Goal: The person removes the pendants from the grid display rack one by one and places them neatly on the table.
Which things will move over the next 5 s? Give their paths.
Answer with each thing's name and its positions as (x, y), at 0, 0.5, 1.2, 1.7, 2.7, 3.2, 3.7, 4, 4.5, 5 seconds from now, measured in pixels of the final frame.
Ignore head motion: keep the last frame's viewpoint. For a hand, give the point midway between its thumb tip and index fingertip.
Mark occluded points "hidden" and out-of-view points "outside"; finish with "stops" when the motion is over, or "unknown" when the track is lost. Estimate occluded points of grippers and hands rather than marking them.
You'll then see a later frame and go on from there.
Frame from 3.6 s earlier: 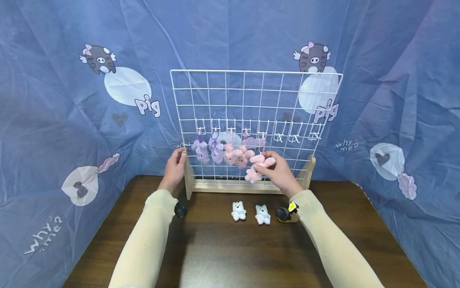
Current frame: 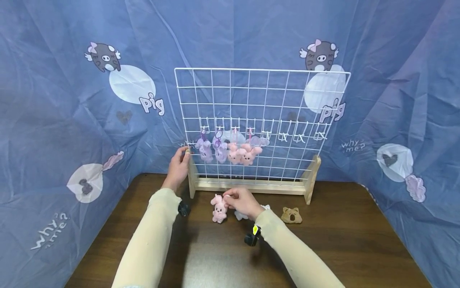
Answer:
right hand: (221, 195) (222, 193) (223, 191) (234, 175) (246, 153) (247, 153) (249, 153) (250, 151) (251, 149) (251, 154)

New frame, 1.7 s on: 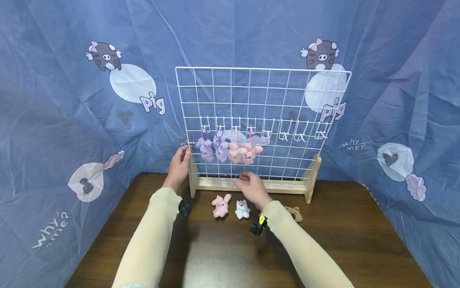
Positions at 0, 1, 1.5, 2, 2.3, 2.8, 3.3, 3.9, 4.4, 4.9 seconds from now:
pink plush bunny pendant: (249, 154) (247, 155) (246, 156) (247, 157) (247, 157) (249, 156) (248, 162) (257, 184) (268, 201) (281, 219)
right hand: (234, 174) (247, 153) (248, 152) (250, 152) (251, 150) (252, 149) (252, 153) (261, 172) (271, 188) (282, 203)

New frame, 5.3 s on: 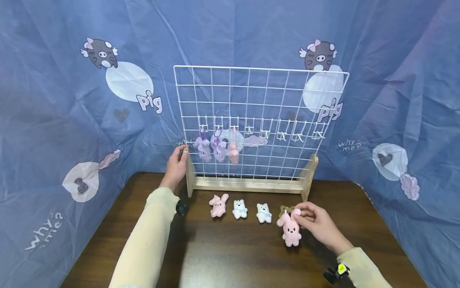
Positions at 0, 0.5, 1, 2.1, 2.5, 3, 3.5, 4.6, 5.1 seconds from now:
pink plush bunny pendant: (290, 230) (293, 240) (294, 245) stops
pink plush bunny pendant: (234, 153) (234, 153) (234, 153) (234, 153) (234, 153) (234, 153) (234, 153) (232, 160) (232, 163)
right hand: (288, 209) (289, 219) (289, 225) (281, 198) (260, 184) (242, 166) (236, 154) stops

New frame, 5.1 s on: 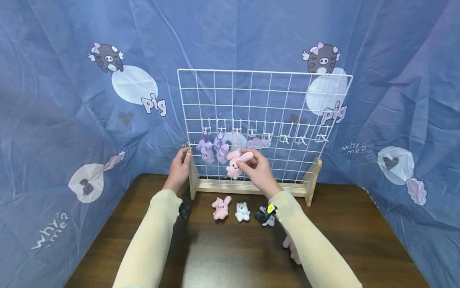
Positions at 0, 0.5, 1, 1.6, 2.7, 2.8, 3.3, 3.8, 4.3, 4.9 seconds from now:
pink plush bunny pendant: (235, 166) (235, 166) (234, 164) (236, 166) (257, 194) (259, 196) (261, 211) (267, 226) (270, 239) (272, 248)
right hand: (236, 156) (236, 157) (236, 154) (239, 160) (258, 183) (259, 184) (263, 195) (267, 208) (270, 220) (269, 226)

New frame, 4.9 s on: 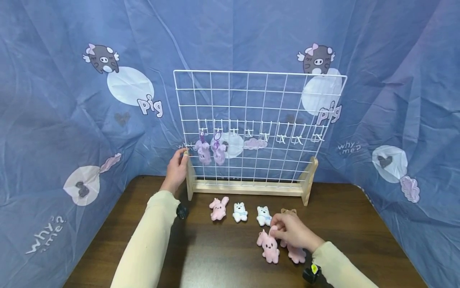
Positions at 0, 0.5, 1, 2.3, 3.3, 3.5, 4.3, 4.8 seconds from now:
purple plush bunny pendant: (218, 153) (218, 153) (218, 153) (218, 153) (218, 151) (215, 155) (212, 157) (209, 161)
right hand: (267, 226) (268, 221) (260, 196) (227, 155) (215, 150) (213, 153) stops

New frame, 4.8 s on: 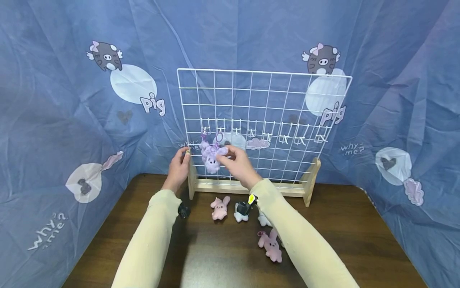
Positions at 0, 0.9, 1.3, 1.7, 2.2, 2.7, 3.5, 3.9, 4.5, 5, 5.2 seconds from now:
purple plush bunny pendant: (211, 161) (217, 165) (221, 174) (226, 187) (230, 203) (237, 220) (240, 237) (241, 240) stops
right hand: (216, 155) (221, 158) (225, 166) (230, 175) (232, 191) (238, 203) (242, 219) (242, 222) (242, 225) (243, 225) (244, 222)

